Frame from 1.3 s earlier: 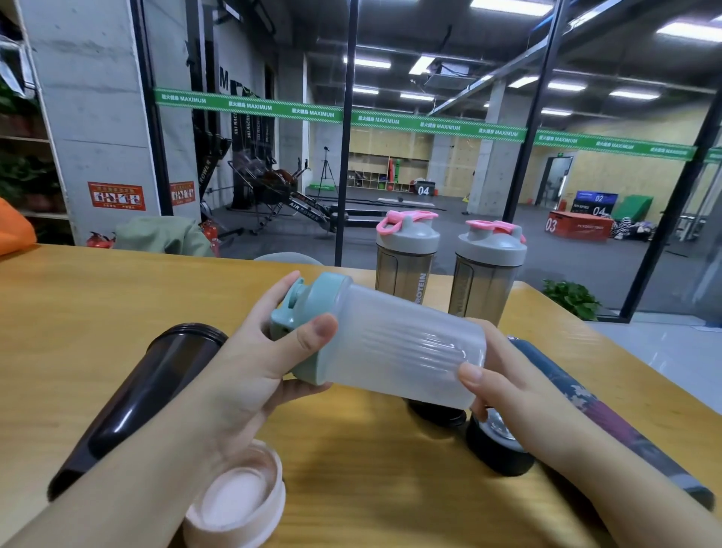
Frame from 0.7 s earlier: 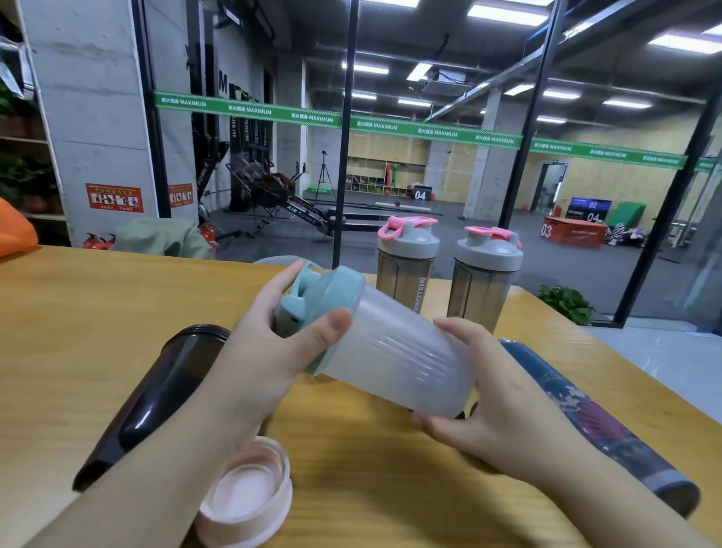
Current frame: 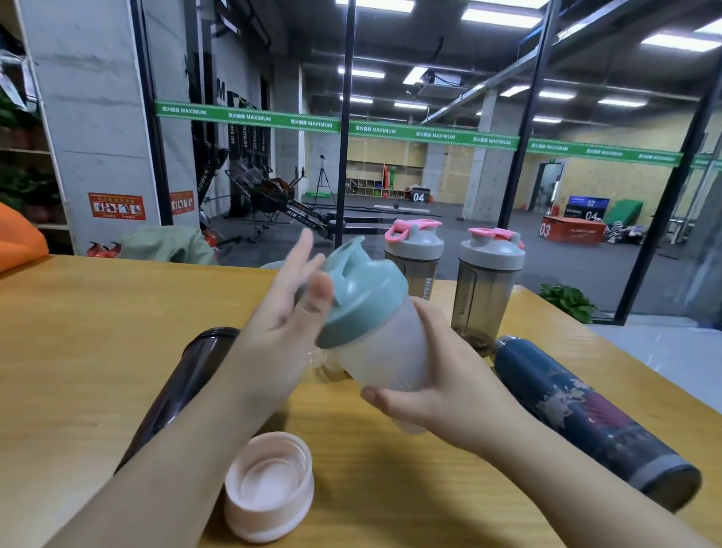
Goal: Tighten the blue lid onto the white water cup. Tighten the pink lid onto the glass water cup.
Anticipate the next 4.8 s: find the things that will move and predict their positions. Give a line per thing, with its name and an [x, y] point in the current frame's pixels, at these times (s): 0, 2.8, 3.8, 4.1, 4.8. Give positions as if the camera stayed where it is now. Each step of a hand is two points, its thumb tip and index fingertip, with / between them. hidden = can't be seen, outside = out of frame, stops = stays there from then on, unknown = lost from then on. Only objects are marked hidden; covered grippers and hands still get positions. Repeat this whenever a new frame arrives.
translucent white shaker cup: [386, 354] [308, 303] stops
blue shaker lid: [355, 294] [309, 260] stops
pale pink lid: [269, 486] [271, 487] [333, 377] [334, 365] [323, 348]
glass cup with grey sleeve: [325, 366] [362, 343] [349, 291] [392, 278] [412, 353]
left hand: [334, 284]/[315, 219] [299, 432]/[306, 432] [321, 338]/[331, 343] [321, 355]/[339, 343] [320, 319]/[332, 315]
right hand: [361, 398]/[388, 291] [316, 309]/[344, 300] [350, 332]/[347, 261] [372, 315]/[394, 246] [387, 414]/[409, 306]

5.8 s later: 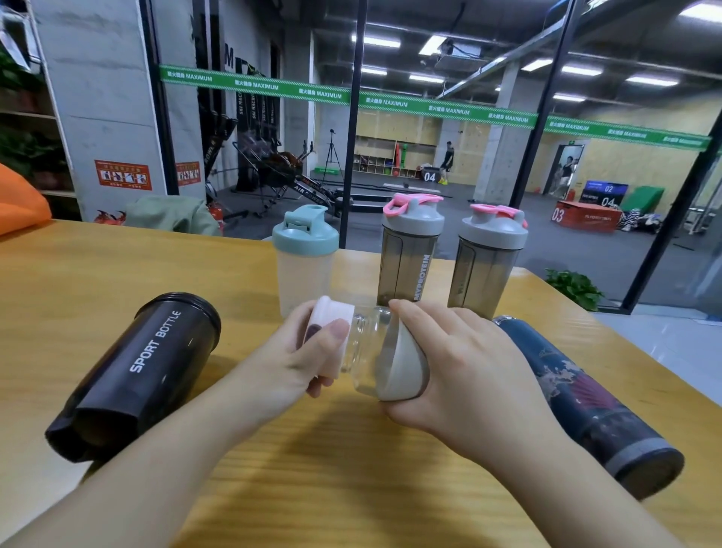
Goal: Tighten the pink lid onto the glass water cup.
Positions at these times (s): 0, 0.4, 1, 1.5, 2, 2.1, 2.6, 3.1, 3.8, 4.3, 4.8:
left hand: [356, 322]/[353, 316] [360, 364]/[353, 295] [343, 355]/[349, 289] [338, 312]/[341, 262] [327, 336]/[352, 297] [322, 353]/[352, 292] [332, 292]/[338, 290] [326, 358]/[355, 292] [337, 333]/[353, 304] [337, 317]/[342, 298] [333, 341]/[355, 301]

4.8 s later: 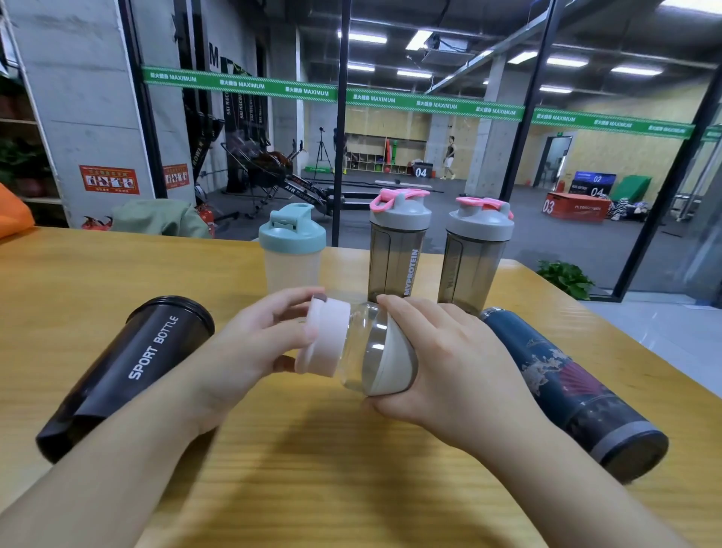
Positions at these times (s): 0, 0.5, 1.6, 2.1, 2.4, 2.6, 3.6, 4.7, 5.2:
left hand: [316, 338]/[339, 297] [318, 300]/[330, 280] [308, 290]/[333, 320] [313, 362]/[336, 292] [329, 342]/[336, 289] [306, 285]/[326, 305] [323, 320]/[332, 275] [325, 306]/[335, 300] [335, 355]/[345, 300]

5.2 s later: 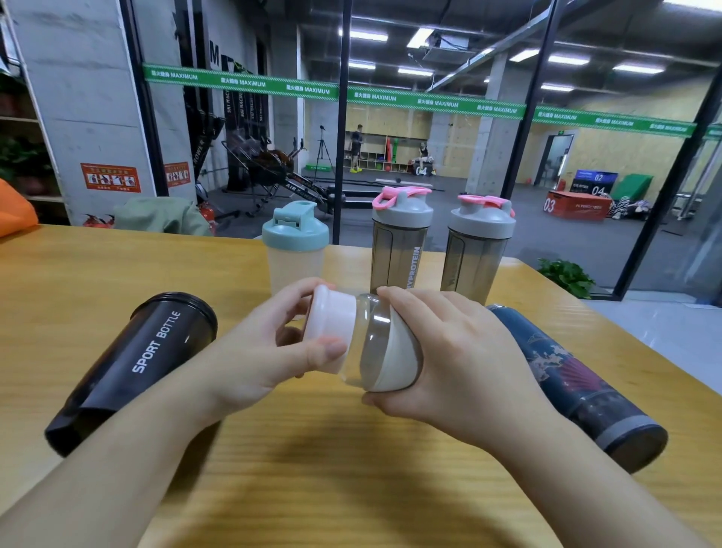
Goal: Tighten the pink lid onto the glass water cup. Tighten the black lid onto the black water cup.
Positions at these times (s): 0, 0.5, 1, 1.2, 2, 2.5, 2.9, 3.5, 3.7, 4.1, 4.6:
pale pink lid: [331, 328] [344, 317] [454, 234] [523, 217] [573, 246] [568, 252] stops
glass cup with grey sleeve: [387, 343] [401, 337] [495, 273] [536, 261] [562, 293] [553, 298] stops
black shaker lid: hidden hidden [424, 348] [424, 348] [425, 344] [426, 342] [419, 340] [423, 339] [424, 332] [393, 312] [398, 334]
left hand: [341, 349]/[350, 296] [362, 345]/[343, 253] [370, 353]/[348, 298] [385, 371]/[370, 319] [443, 351]/[384, 303] [443, 344]/[386, 302] [429, 335]/[388, 301] [437, 356]/[396, 297] [440, 360]/[394, 290] [411, 333]/[376, 282] [345, 333]/[300, 270]
right hand: [367, 400]/[381, 297] [375, 393]/[385, 285] [453, 305]/[500, 218] [495, 286]/[547, 213] [534, 290]/[574, 257] [529, 290]/[557, 270] [525, 284]/[553, 272] [494, 301]/[543, 296] [457, 280]/[478, 271] [427, 285]/[376, 297] [417, 304]/[383, 315]

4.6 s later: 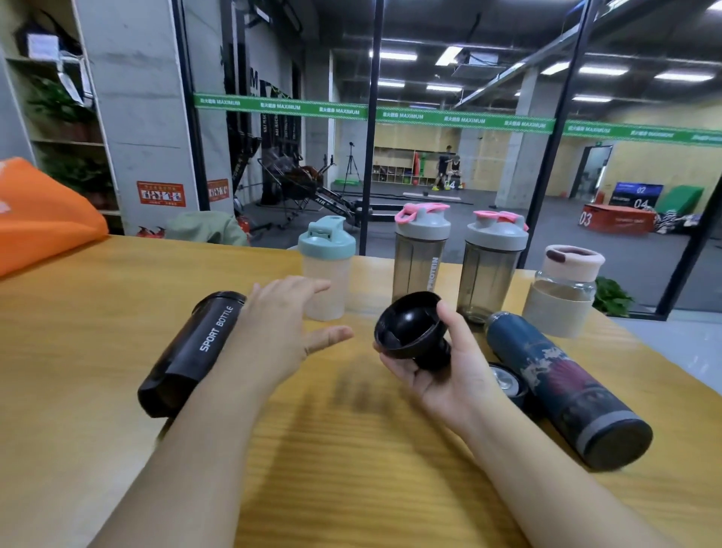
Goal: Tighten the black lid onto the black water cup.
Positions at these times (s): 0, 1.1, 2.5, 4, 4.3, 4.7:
black shaker lid: [413, 330] [407, 332] [444, 319] [429, 330] [439, 344] [440, 341]
black sport bottle cup: [193, 350] [314, 326] [373, 343] [367, 353] stops
left hand: [367, 325]/[331, 275] [330, 358]/[314, 275] [360, 383]/[379, 302] [352, 397]/[377, 307] stops
right hand: [429, 304]/[401, 315] [413, 313]/[403, 310] [428, 350]/[432, 293] [434, 343]/[428, 300] [436, 315]/[441, 330] [437, 313]/[442, 331]

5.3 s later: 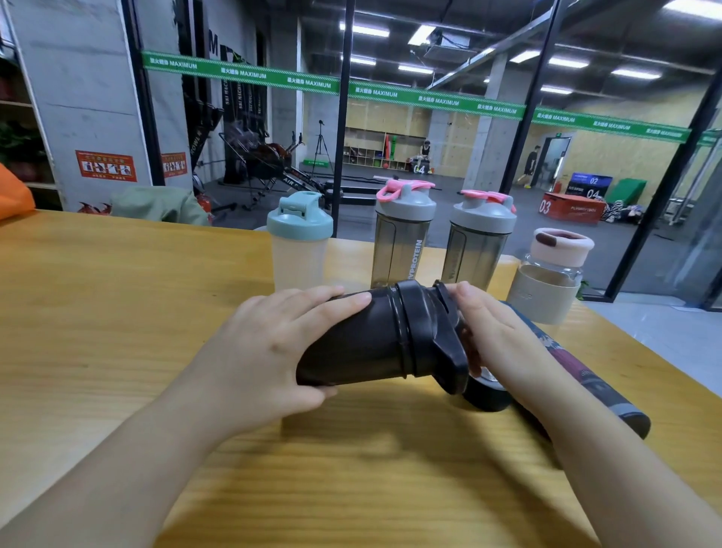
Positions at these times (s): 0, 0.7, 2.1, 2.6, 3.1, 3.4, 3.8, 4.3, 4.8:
black shaker lid: [435, 333] [417, 336] [412, 316] [417, 324] [433, 340] [436, 343] [410, 316] [415, 328] [428, 329]
black sport bottle cup: [347, 340] [341, 344] [334, 332] [339, 336] [350, 340] [353, 343] [335, 328] [339, 338] [348, 341]
left hand: [331, 393]/[364, 295] [322, 400]/[359, 300] [319, 385]/[350, 285] [323, 387]/[359, 293] [326, 390]/[368, 298] [330, 392]/[371, 300] [320, 383]/[349, 280] [324, 395]/[359, 292] [331, 397]/[367, 299]
right hand: [456, 284]/[426, 293] [426, 370]/[411, 299] [419, 354]/[416, 282] [415, 349]/[423, 296] [440, 290]/[448, 344] [438, 283]/[445, 350] [421, 349]/[420, 264] [404, 378]/[410, 293] [421, 313]/[428, 312]

